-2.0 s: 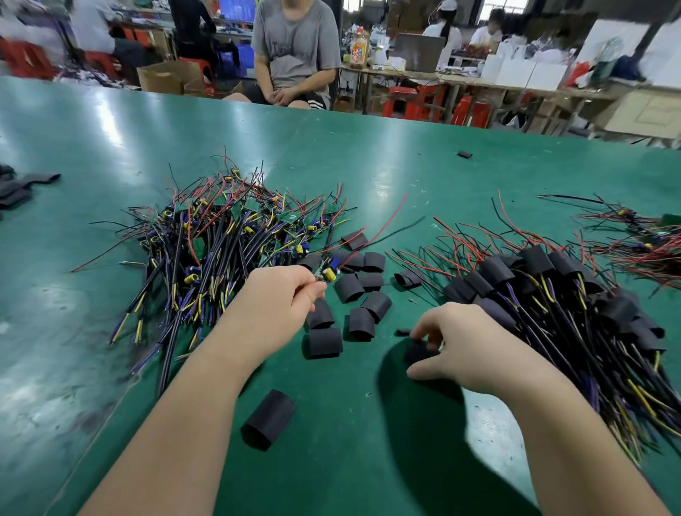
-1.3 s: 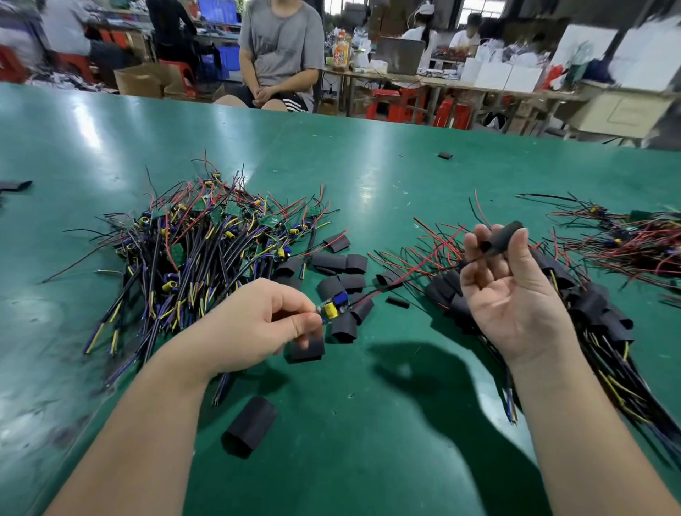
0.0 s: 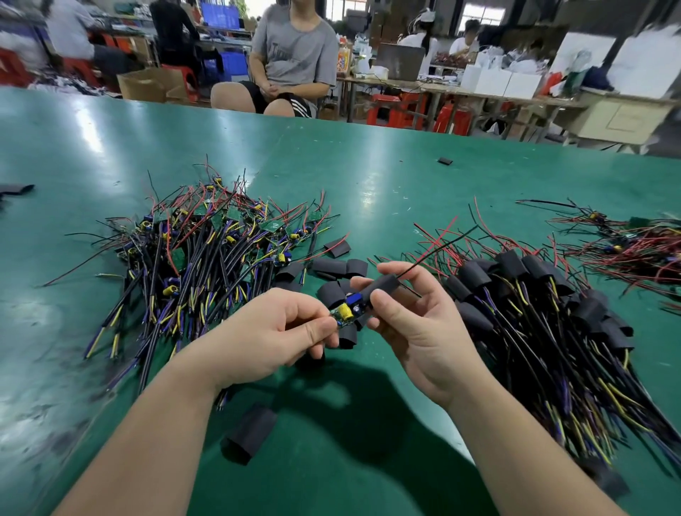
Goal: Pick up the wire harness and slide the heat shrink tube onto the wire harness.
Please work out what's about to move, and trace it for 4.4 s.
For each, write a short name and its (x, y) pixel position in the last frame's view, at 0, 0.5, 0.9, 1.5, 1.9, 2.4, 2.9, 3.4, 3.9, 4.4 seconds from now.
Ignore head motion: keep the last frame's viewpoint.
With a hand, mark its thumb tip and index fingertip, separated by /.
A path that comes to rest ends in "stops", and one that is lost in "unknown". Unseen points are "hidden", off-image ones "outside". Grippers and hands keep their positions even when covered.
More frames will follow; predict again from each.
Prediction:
wire harness with small circuit board: (346, 312) (350, 313) (354, 315) (345, 302) (355, 286) (359, 282) (365, 286) (364, 290) (352, 288) (351, 294)
black heat shrink tube: (380, 289) (376, 293) (368, 304) (354, 295) (371, 283) (376, 278) (377, 283) (376, 286) (365, 286) (361, 294)
left hand: (335, 320)/(335, 346) (344, 321)/(341, 350) (352, 321)/(345, 353) (341, 303)/(334, 335) (352, 293)/(348, 304) (349, 273)/(344, 283) (354, 286)/(352, 294) (355, 291)/(351, 300) (337, 278)/(332, 284) (334, 290)/(334, 290)
right hand: (376, 299)/(380, 271) (371, 303)/(367, 280) (380, 295)/(367, 288) (353, 306)/(348, 274) (379, 287)/(372, 269) (386, 279)/(377, 269) (387, 278)/(374, 278) (388, 275)/(364, 274) (372, 287)/(378, 279) (360, 305)/(367, 277)

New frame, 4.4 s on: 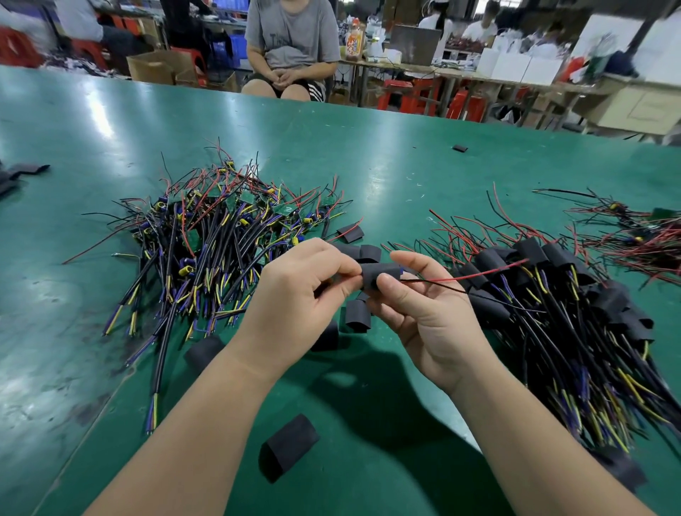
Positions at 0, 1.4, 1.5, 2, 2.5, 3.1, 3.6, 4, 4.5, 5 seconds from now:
wire harness with small circuit board: (370, 277) (384, 269) (415, 248) hidden hidden hidden hidden hidden hidden hidden
black heat shrink tube: (381, 277) (397, 266) (425, 248) hidden hidden hidden hidden hidden hidden hidden
wire harness with small circuit board: hidden hidden hidden hidden hidden hidden hidden (304, 225) (347, 234) (375, 255)
black heat shrink tube: hidden hidden hidden hidden hidden hidden hidden hidden (357, 286) (416, 295)
left hand: (352, 273)/(352, 273) (363, 268)/(360, 238) (342, 245)/(338, 221) (313, 259)/(323, 248) (307, 267)/(319, 265) (290, 277)/(288, 260) (258, 269)/(258, 250) (257, 243)/(254, 243) (274, 238)/(283, 221) (338, 256)/(354, 247)
right hand: (380, 288)/(386, 260) (395, 271)/(408, 254) (424, 244)/(432, 240) (508, 247)/(513, 247) (286, 475)/(252, 444) (322, 292)/(325, 288) (328, 267)/(328, 256) (326, 282)/(337, 261) (342, 264)/(342, 258) (402, 256)/(392, 246)

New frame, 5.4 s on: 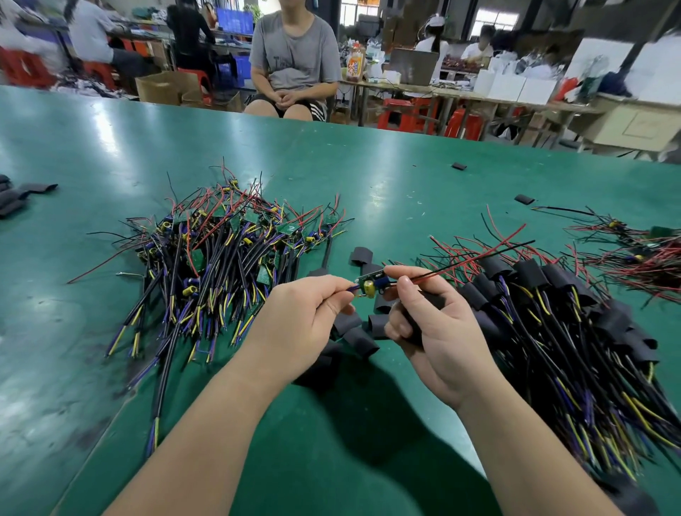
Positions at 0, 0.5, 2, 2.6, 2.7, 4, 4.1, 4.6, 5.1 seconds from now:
wire harness with small circuit board: (371, 285) (353, 271) (346, 287) (343, 274) (353, 275) (373, 316) (370, 314) (377, 286) (467, 309)
black heat shrink tube: (418, 317) (400, 329) (528, 258) (494, 265) (458, 273) (399, 308) (394, 308) (392, 277) (460, 300)
left hand: (346, 288)/(356, 290) (320, 269)/(336, 271) (316, 279)/(334, 292) (314, 269)/(335, 284) (332, 269)/(347, 284) (358, 317)/(364, 346) (357, 316)/(364, 343) (369, 291)/(377, 317) (361, 342)/(361, 322)
right hand: (397, 280)/(382, 270) (385, 343)/(389, 282) (540, 260)/(525, 218) (503, 277)/(485, 236) (458, 284)/(459, 252) (395, 325)/(391, 299) (398, 324)/(388, 300) (385, 301)/(388, 273) (477, 311)/(468, 300)

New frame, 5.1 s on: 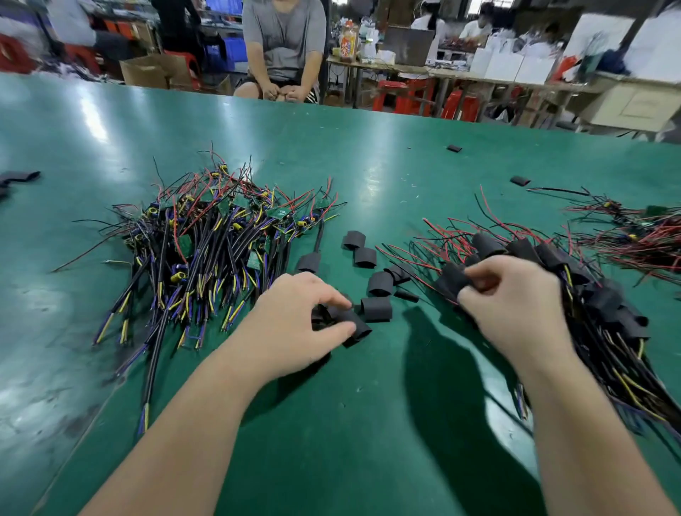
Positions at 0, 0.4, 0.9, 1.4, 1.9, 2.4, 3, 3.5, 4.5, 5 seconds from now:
wire harness with small circuit board: hidden hidden hidden (369, 250) (375, 281) (363, 279) (331, 261) (324, 260) (334, 266) (357, 275)
black heat shrink tube: (376, 309) (376, 309) (376, 309) (376, 309) (376, 309) (376, 309) (402, 315) (408, 321) (475, 228) (391, 260)
left hand: (353, 325)/(353, 304) (276, 279)/(264, 271) (275, 254)/(272, 261) (318, 270)/(327, 271) (352, 290)/(353, 304) (349, 296)/(360, 309) (316, 268)/(333, 294) (308, 269)/(322, 295) (318, 284)/(329, 299) (339, 292)/(351, 311)
right hand: (470, 291)/(461, 280) (441, 305)/(435, 308) (387, 314)/(379, 310) (416, 263)/(407, 250) (385, 281)/(396, 277) (370, 286)/(386, 261) (389, 325)/(382, 289) (392, 323)/(404, 308) (493, 225)/(479, 223) (397, 270)/(397, 245)

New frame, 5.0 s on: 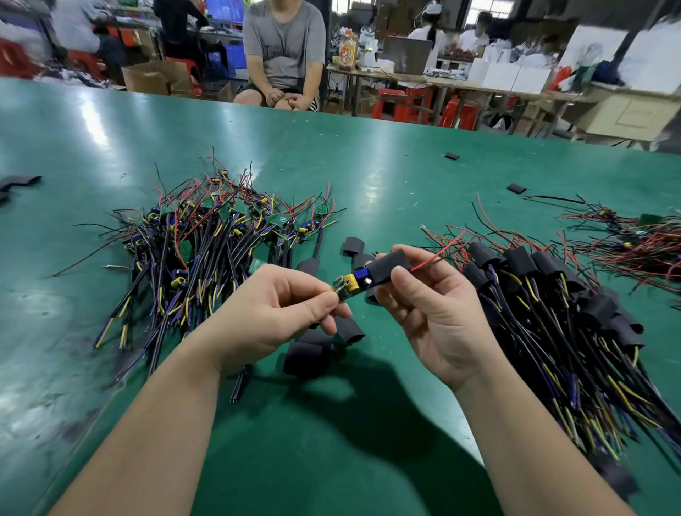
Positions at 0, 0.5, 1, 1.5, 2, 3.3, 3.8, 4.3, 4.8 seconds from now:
wire harness with small circuit board: (354, 282) (355, 286) (348, 296) (350, 300) (360, 279) (361, 283) (358, 289) (355, 287) (478, 254)
black heat shrink tube: (388, 267) (392, 276) (380, 283) (364, 295) (375, 281) (375, 281) (370, 285) (364, 283) (476, 244)
left hand: (337, 298)/(349, 317) (335, 300)/(352, 317) (339, 309)/(349, 329) (342, 307)/(350, 330) (347, 275)/(349, 311) (344, 280)/(349, 272) (347, 290)/(339, 296) (348, 291)/(344, 298) (281, 258)/(287, 271)
right hand: (394, 277)/(394, 253) (401, 291)/(395, 256) (388, 298)/(383, 261) (370, 305)/(368, 284) (386, 277)/(365, 268) (376, 286)/(370, 262) (374, 289)/(373, 271) (363, 291)/(364, 258) (475, 245)/(481, 236)

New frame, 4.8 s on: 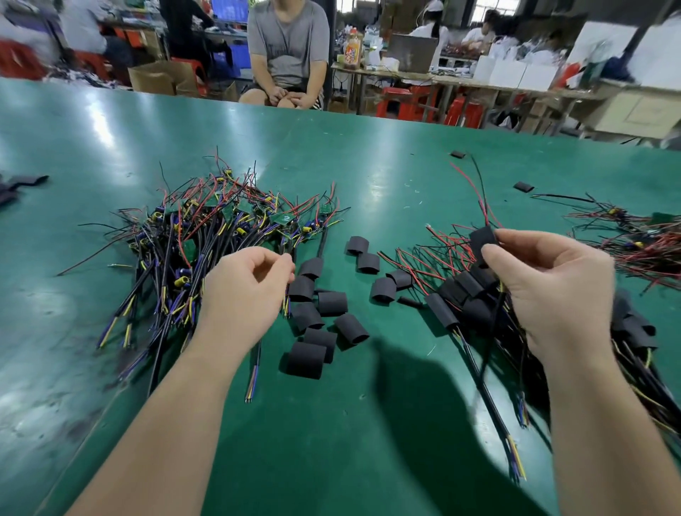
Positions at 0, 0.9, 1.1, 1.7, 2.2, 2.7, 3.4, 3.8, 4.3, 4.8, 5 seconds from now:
wire harness with small circuit board: hidden hidden hidden hidden (263, 141) (405, 261) (392, 281) (377, 277) (297, 224) (318, 240) (326, 247)
black heat shrink tube: (305, 360) (305, 360) (305, 360) (305, 360) (305, 360) (305, 360) (305, 360) (305, 360) (318, 367) (372, 341) (384, 331)
left hand: (285, 257)/(292, 271) (291, 277)/(262, 272) (266, 263)/(257, 248) (202, 252)/(198, 259) (210, 207)/(215, 213) (318, 267)/(326, 271) (349, 288)/(366, 274) (351, 283)/(357, 279) (281, 239)/(289, 250) (294, 249)/(299, 259) (299, 253)/(305, 262)
right hand: (483, 244)/(490, 235) (410, 316)/(416, 319) (426, 319)/(436, 330) (420, 309)/(424, 318) (395, 308)/(388, 312) (430, 258)/(422, 245) (402, 264)/(410, 278) (402, 257)/(403, 275) (305, 371)/(294, 339) (363, 344)/(367, 335) (375, 344)/(408, 342)

